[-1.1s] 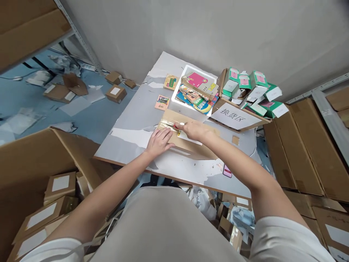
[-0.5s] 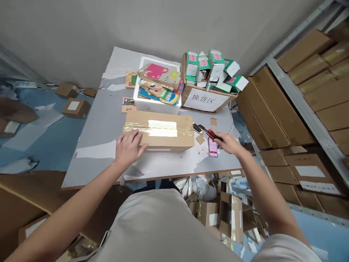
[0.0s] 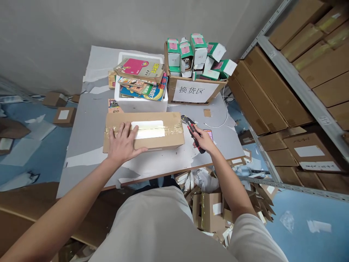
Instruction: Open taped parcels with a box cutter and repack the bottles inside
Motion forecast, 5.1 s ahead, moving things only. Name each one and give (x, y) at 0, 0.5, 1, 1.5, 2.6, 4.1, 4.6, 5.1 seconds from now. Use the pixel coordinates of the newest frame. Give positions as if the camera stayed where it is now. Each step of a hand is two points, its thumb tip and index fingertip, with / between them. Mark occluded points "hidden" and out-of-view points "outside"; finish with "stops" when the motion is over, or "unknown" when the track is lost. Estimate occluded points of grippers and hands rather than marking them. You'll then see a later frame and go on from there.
long taped cardboard parcel: (145, 132) (144, 133) (143, 130) (146, 136) (146, 143) (142, 132) (142, 133) (140, 134)
red and black box cutter: (194, 135) (202, 139) (195, 142) (202, 158) hidden (189, 147) stops
left hand: (148, 148)/(138, 126) (150, 148)/(139, 125) (150, 144)/(139, 122) (150, 142)/(140, 122) (111, 166)/(102, 159) (137, 150)/(116, 124) (139, 148)/(119, 125) (140, 153)/(117, 129)
right hand: (193, 133)/(191, 125) (193, 135)/(189, 128) (192, 140)/(189, 133) (194, 152)/(190, 145) unknown

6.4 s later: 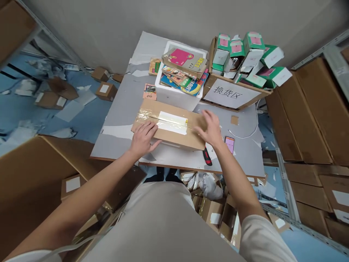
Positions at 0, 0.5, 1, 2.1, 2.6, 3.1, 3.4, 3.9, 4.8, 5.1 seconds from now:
long taped cardboard parcel: (170, 126) (171, 121) (169, 123) (171, 129) (171, 134) (173, 123) (172, 124) (167, 113) (170, 110) (170, 110)
green and white bottle carton: hidden hidden (167, 128) (167, 128) (167, 128) (171, 126) (158, 123) (195, 99) (164, 151) (157, 153)
left hand: (161, 142)/(159, 126) (156, 142)/(155, 125) (138, 132)/(143, 107) (150, 148)/(141, 115) (150, 152)/(132, 123) (150, 149)/(135, 119) (149, 145)/(146, 130) (157, 119)/(151, 107) (164, 161)/(170, 139) (151, 154)/(152, 142)
right hand: (198, 128)/(203, 114) (194, 100)/(194, 95) (191, 142)/(189, 135) (190, 149)/(206, 128) (180, 142)/(179, 124) (155, 134)/(152, 125) (159, 130)/(156, 122) (193, 128)/(213, 109) (160, 160)/(163, 143) (168, 164)/(177, 148)

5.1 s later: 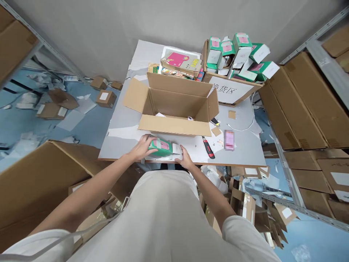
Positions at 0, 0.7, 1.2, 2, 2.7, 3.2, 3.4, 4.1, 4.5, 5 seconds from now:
green and white bottle carton: (162, 148) (174, 147) (174, 142) (175, 146) (174, 146) (172, 146) (175, 147) stops
light blue bottle: hidden hidden hidden hidden (174, 146) (179, 124) (178, 114) (179, 121) (188, 125) (199, 130)
left hand: (157, 149)/(157, 139) (164, 149)/(167, 143) (173, 145)/(170, 136) (173, 149)/(174, 138) (175, 154)/(175, 140) (174, 155)/(165, 132) (171, 145)/(159, 124) (165, 152)/(163, 134) (168, 153)/(170, 137) (184, 156)/(181, 144)
right hand: (173, 159)/(180, 144) (180, 151)/(181, 138) (171, 155)/(182, 136) (182, 152)/(176, 148) (179, 151)/(175, 145) (196, 112)/(197, 103) (201, 97)/(200, 88) (201, 107)/(202, 88) (200, 113)/(208, 94) (226, 112)/(219, 93)

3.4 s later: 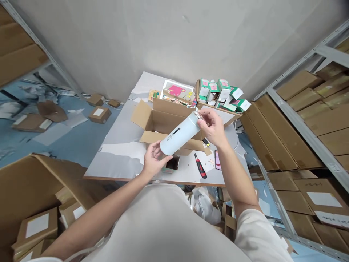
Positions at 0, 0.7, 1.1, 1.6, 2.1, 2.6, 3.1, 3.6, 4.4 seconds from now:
green and white bottle carton: (172, 162) (172, 162) (172, 162) (172, 162) (172, 162) (172, 162) (164, 164) (171, 165) (171, 166)
light blue bottle: (181, 133) (182, 138) (188, 142) (197, 146) (202, 157) (208, 170) (183, 165) (174, 164) hidden
left hand: (171, 159)/(161, 141) (169, 164)/(165, 150) (171, 166)/(171, 152) (184, 169)/(180, 160) (185, 178)/(180, 164) (184, 186)/(181, 171) (172, 173)/(171, 156) (172, 173)/(169, 158) (172, 176)/(168, 162)
right hand: (199, 122)/(198, 116) (201, 129)/(200, 116) (200, 133)/(204, 120) (217, 133)/(211, 120) (223, 154)/(213, 130) (224, 169)/(219, 149) (186, 175)/(196, 159) (171, 171)/(175, 157) (177, 167)/(174, 164)

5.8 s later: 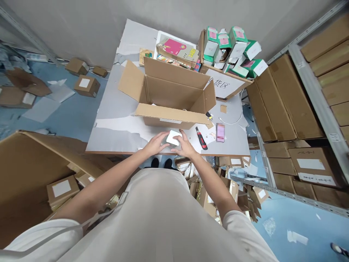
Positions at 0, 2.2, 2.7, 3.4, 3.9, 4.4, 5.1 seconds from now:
long taped cardboard parcel: (173, 97) (168, 97) (172, 97) (181, 119) (273, 181) (247, 216) (236, 200)
green and white bottle carton: (173, 138) (245, 49) (245, 49) (245, 49) (245, 49) hidden hidden
left hand: (170, 145)/(171, 134) (166, 116)/(170, 102) (155, 124)/(150, 108) (154, 139)/(149, 129) (233, 175)/(242, 146) (246, 203)/(250, 185) (228, 180)/(226, 172)
right hand: (171, 149)/(173, 139) (236, 69)/(242, 66) (206, 120)/(207, 116) (201, 148)/(215, 140) (300, 241)/(309, 237) (271, 261)/(262, 254) (252, 231)/(253, 232)

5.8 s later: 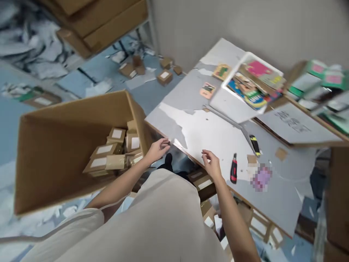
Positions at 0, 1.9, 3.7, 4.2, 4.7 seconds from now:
small parcel with yellow tape: (106, 164) (107, 160) (160, 110) (164, 114) (164, 114)
small parcel with white label: (104, 151) (104, 151) (104, 151) (102, 167) (98, 160)
left hand: (170, 146)/(169, 139) (96, 160)/(102, 162) (119, 135)/(120, 133) (87, 176)/(82, 174) unknown
right hand: (203, 155)/(201, 151) (113, 162)/(104, 153) (132, 108)/(132, 96) unknown

